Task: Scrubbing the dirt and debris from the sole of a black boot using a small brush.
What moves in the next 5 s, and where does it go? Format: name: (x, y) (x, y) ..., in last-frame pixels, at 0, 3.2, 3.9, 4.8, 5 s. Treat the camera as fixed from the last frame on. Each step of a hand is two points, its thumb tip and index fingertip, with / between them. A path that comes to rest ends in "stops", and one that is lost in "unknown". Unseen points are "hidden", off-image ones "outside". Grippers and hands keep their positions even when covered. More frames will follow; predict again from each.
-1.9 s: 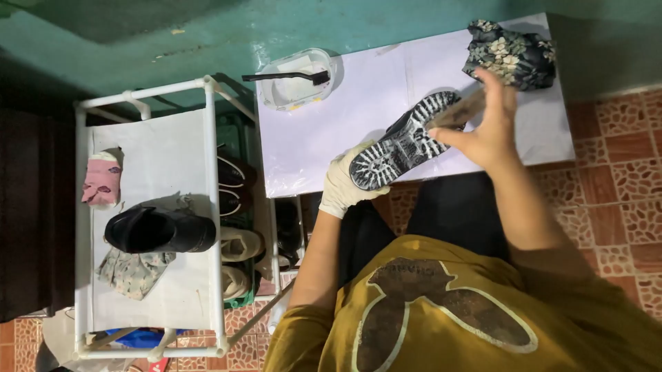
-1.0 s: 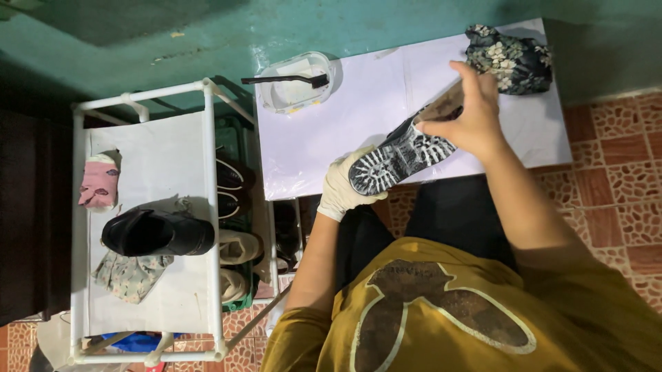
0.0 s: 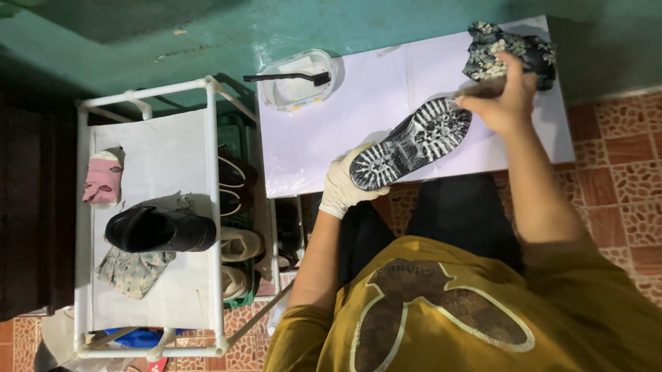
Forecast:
wooden scrub brush: (479, 92) (445, 120) (460, 93) (477, 82) (476, 85)
right hand: (460, 103)/(497, 56) (432, 136)/(457, 85) (440, 108)/(479, 51) (452, 102)/(492, 48) (452, 103)/(491, 49)

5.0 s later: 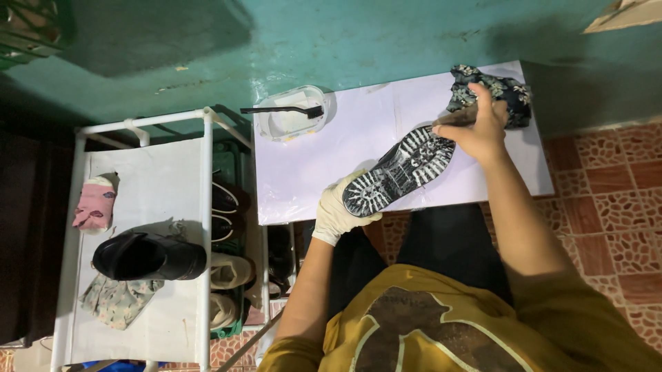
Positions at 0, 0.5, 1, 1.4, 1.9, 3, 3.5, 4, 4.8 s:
wooden scrub brush: (457, 119) (454, 118) (453, 119) (454, 118) (464, 134) (463, 117) (464, 126) (466, 127) (470, 139)
right hand: (435, 134)/(469, 87) (433, 132)/(455, 97) (436, 130)/(451, 106) (438, 129)/(454, 102) (449, 152)/(465, 117) (445, 128)/(474, 89) (448, 139)/(474, 99) (444, 145)/(473, 98) (453, 153)/(479, 113)

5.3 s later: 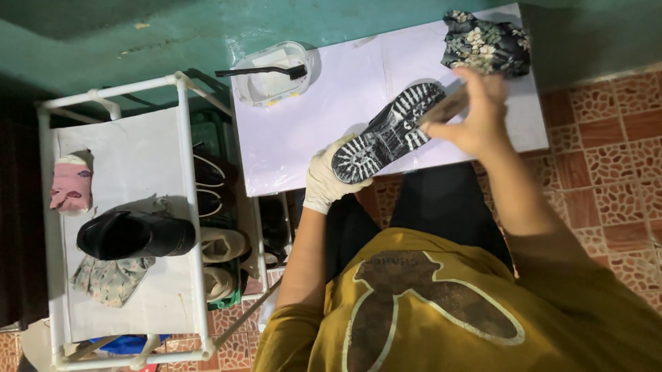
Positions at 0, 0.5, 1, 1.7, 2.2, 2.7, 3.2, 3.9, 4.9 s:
black boot: (389, 132) (392, 131) (389, 130) (386, 131) (368, 143) (367, 144) (363, 136) (360, 138) (375, 131)
wooden scrub brush: (444, 109) (444, 117) (455, 99) (435, 92) (413, 120) (409, 112) (413, 110) (362, 139) (311, 141)
left hand: (371, 183)/(353, 136) (375, 183)/(357, 136) (372, 182)/(354, 135) (369, 187)/(349, 139) (349, 193)/(332, 145) (342, 195)/(327, 150) (338, 173)/(314, 123) (342, 168)/(319, 129) (344, 170)/(320, 137)
right hand: (426, 127)/(449, 75) (430, 132)/(454, 82) (434, 114)/(460, 69) (420, 112)/(438, 72) (409, 127)/(408, 101) (416, 114)/(405, 99) (420, 114)/(411, 96) (373, 141)/(357, 128) (322, 146)/(304, 140)

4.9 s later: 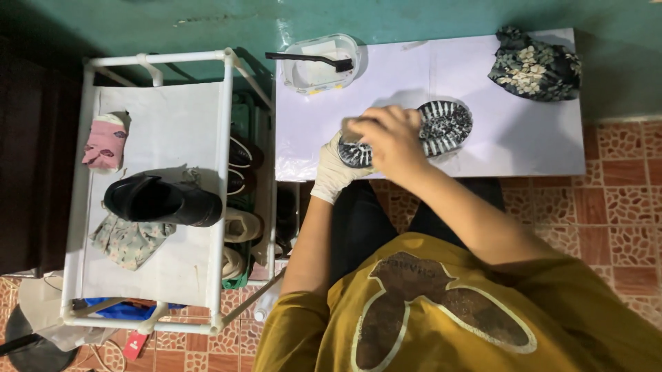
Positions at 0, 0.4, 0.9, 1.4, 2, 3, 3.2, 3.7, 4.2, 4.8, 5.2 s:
black boot: (416, 132) (413, 133) (413, 134) (401, 144) (403, 144) (409, 138) stops
wooden scrub brush: (354, 131) (343, 137) (374, 139) (405, 127) (404, 128) (468, 101) (469, 101) (470, 102) (442, 115) (441, 124) (470, 106)
right hand: (363, 139)/(348, 129) (362, 140)/(338, 140) (385, 144)/(366, 145) (413, 138)/(394, 132) (415, 133)/(398, 134) (471, 104)/(467, 96) (475, 106)/(473, 95) (476, 106)/(475, 95) (446, 120)/(443, 115) (452, 127)/(451, 122) (475, 108)/(474, 103)

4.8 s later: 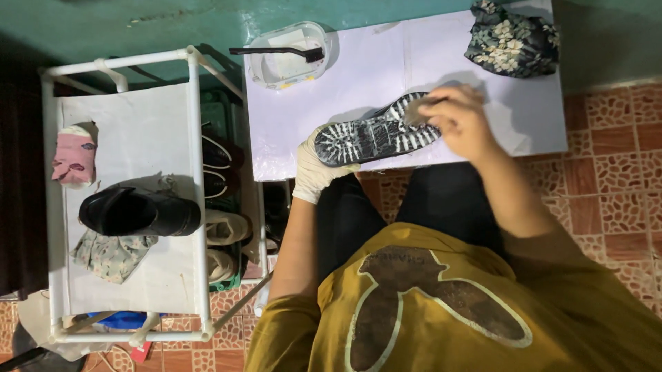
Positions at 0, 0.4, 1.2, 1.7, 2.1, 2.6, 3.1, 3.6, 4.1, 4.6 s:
wooden scrub brush: (417, 112) (446, 89) (424, 125) (407, 130) (531, 4) (466, 85) (543, 15) (438, 106) (432, 117) (433, 116)
dark floral cloth: (512, 43) (512, 43) (512, 43) (512, 43) (502, 42) (453, 70) (502, 42) (525, 45) stops
right hand: (428, 113)/(427, 108) (452, 92)/(450, 87) (434, 129)/(430, 126) (423, 132)/(409, 131) outside (479, 91)/(484, 72) (551, 18)/(570, 0) (444, 115)/(439, 94) (428, 124)/(430, 108) (427, 120)/(434, 108)

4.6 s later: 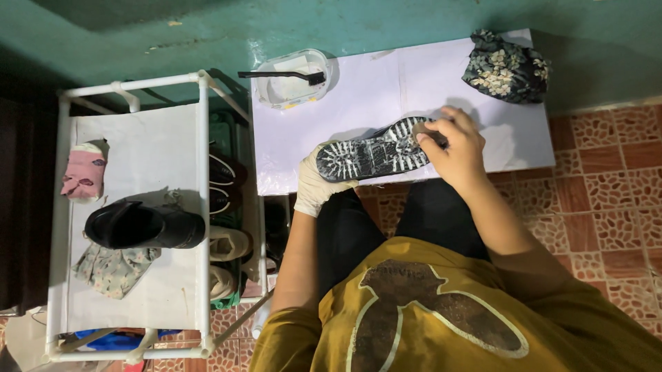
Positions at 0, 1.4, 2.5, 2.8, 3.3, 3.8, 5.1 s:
wooden scrub brush: (426, 133) (437, 132) (437, 133) (437, 133) (438, 132) (438, 133) (448, 121)
right hand: (421, 137)/(427, 126) (431, 154)/(442, 114) (432, 155)/(441, 116) (430, 155)/(442, 116) (430, 154)/(442, 116) (429, 154)/(442, 115) (438, 141)/(452, 106)

